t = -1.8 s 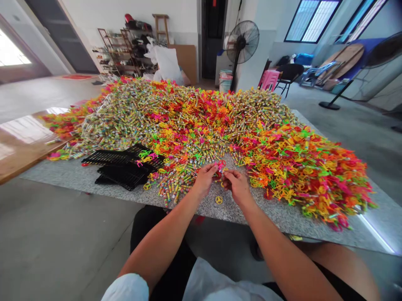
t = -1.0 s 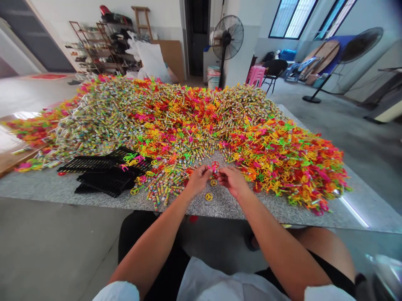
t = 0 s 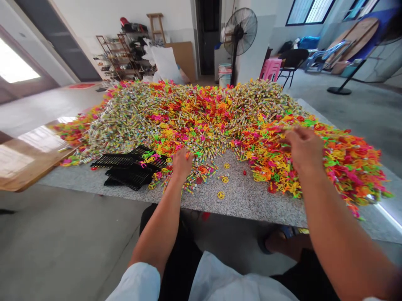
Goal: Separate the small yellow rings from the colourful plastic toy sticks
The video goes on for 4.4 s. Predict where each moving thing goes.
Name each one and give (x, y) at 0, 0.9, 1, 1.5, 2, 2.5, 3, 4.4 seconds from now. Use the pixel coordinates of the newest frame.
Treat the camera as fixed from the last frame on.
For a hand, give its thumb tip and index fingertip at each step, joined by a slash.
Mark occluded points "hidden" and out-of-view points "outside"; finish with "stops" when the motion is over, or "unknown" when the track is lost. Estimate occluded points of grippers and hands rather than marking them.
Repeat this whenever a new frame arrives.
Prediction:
orange plastic toy with wheel: (188, 155) (191, 152) (194, 153) (211, 158) (212, 157) (213, 157) (218, 161) hidden
striped candy stick: hidden (214, 161) (215, 158) (219, 161) (220, 160) (220, 161) (223, 164) hidden
left hand: (194, 155)/(193, 152) (193, 151)/(193, 152) (196, 153)/(196, 153) (210, 160)/(213, 158) (211, 159)/(212, 161) (213, 159)/(213, 161) (215, 160)/(216, 163) (187, 154)/(188, 153)
right hand: (284, 135)/(283, 133) (215, 163)/(215, 162) (215, 161)/(215, 159) (220, 162)/(221, 160) (222, 162)/(222, 160) (221, 164)/(220, 160) (222, 167)/(220, 163) unknown

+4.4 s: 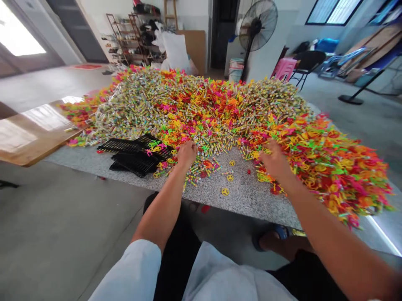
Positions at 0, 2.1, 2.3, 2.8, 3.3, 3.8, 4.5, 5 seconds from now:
left hand: (193, 146)/(194, 146) (185, 141)/(182, 130) (181, 132)/(180, 129) (186, 140)/(183, 141) (184, 142)/(184, 137) (183, 143)/(181, 142) (182, 147)/(183, 147) (185, 152)/(184, 149)

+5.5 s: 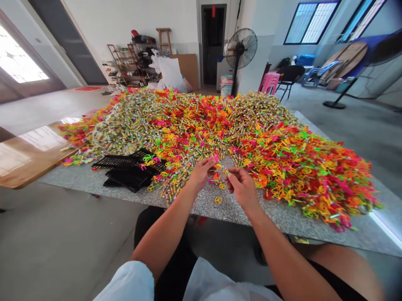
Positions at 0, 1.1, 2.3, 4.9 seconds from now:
striped candy stick: (225, 171) (231, 180) (232, 186) hidden
pink plastic toy with wheel: (216, 161) (226, 172) (229, 178) hidden
left hand: (216, 161)/(216, 162) (226, 175)/(223, 181) (231, 177)/(228, 185) (183, 152)/(183, 153)
right hand: (229, 173)/(229, 171) (235, 178)/(234, 177) (232, 183)/(233, 182) (247, 195)/(244, 187)

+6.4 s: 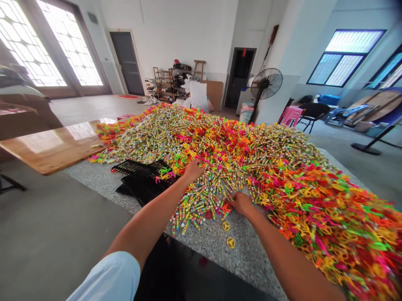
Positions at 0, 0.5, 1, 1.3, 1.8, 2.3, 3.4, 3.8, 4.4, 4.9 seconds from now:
orange plastic toy with yellow wheel: (202, 165) (228, 196) (236, 199) (234, 202) (238, 206) (242, 210) (240, 214) (242, 215) hidden hidden
striped candy stick: (230, 197) (238, 199) (241, 206) (240, 212) (243, 218) (245, 219) (245, 222) (246, 223) hidden hidden
left hand: (204, 168)/(201, 165) (224, 200)/(223, 195) (234, 204)/(233, 198) (232, 204)/(231, 206) (235, 207)/(235, 210) (241, 214)/(239, 216) (242, 218)/(241, 219) (247, 221)/(245, 226) (200, 170)/(199, 173) (194, 175)/(194, 175)
right hand: (232, 201)/(234, 200) (237, 203)/(236, 201) (243, 205)/(242, 205) (245, 212)/(244, 210) (246, 215)/(247, 216) (248, 216)/(248, 218) (242, 220)/(241, 220) (247, 223)/(247, 221) (318, 178)/(316, 177) (227, 196)/(227, 196)

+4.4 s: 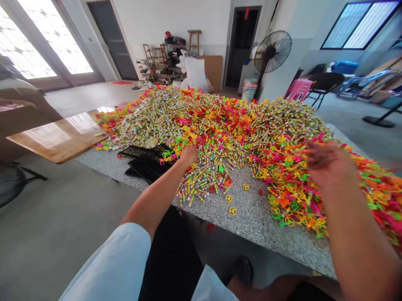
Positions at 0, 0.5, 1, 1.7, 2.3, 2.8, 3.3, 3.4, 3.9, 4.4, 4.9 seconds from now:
green plastic toy with red wheel: hidden hidden (190, 152) (239, 176) (237, 179) (240, 181) (239, 184) (239, 185) (239, 187) hidden hidden
striped candy stick: hidden hidden (237, 178) (249, 180) (246, 185) (247, 185) (248, 188) (247, 189) (248, 190) hidden hidden
left hand: (200, 150)/(199, 153) (195, 155)/(194, 156) (192, 160)/(193, 155) (239, 178)/(237, 171) (240, 181)/(241, 176) (243, 183)/(245, 177) (242, 180)/(242, 185) (243, 180)/(241, 186) (243, 182)/(241, 190) (191, 166)/(191, 161) (190, 161)/(189, 157)
right hand: (317, 147)/(314, 146) (228, 173)/(228, 173) (238, 176)/(239, 177) (251, 181)/(251, 180) (248, 183)/(248, 183) (250, 183)/(251, 185) (243, 189)/(242, 187) (243, 189)/(242, 187) (243, 191)/(243, 189) (253, 172)/(252, 167) (223, 178)/(226, 179)

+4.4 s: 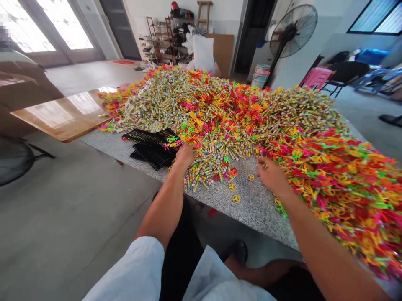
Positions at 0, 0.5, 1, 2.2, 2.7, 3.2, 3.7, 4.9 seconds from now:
pink plastic toy with yellow wheel: hidden hidden (204, 146) (240, 168) (242, 171) (245, 175) hidden hidden
striped candy stick: hidden hidden (246, 163) (251, 172) (249, 175) (254, 183) hidden hidden
left hand: (197, 153)/(197, 149) (195, 148)/(195, 144) (208, 146)/(207, 147) (242, 169)/(238, 171) (242, 171)/(238, 173) (248, 178)/(244, 180) (193, 146)/(192, 146) (200, 147)/(201, 145)
right hand: (261, 163)/(261, 158) (228, 167)/(231, 168) (245, 165)/(245, 165) (249, 173)/(246, 169) (249, 179)/(243, 172) (252, 185)/(245, 179) (313, 145)/(305, 136) (236, 169)/(237, 168)

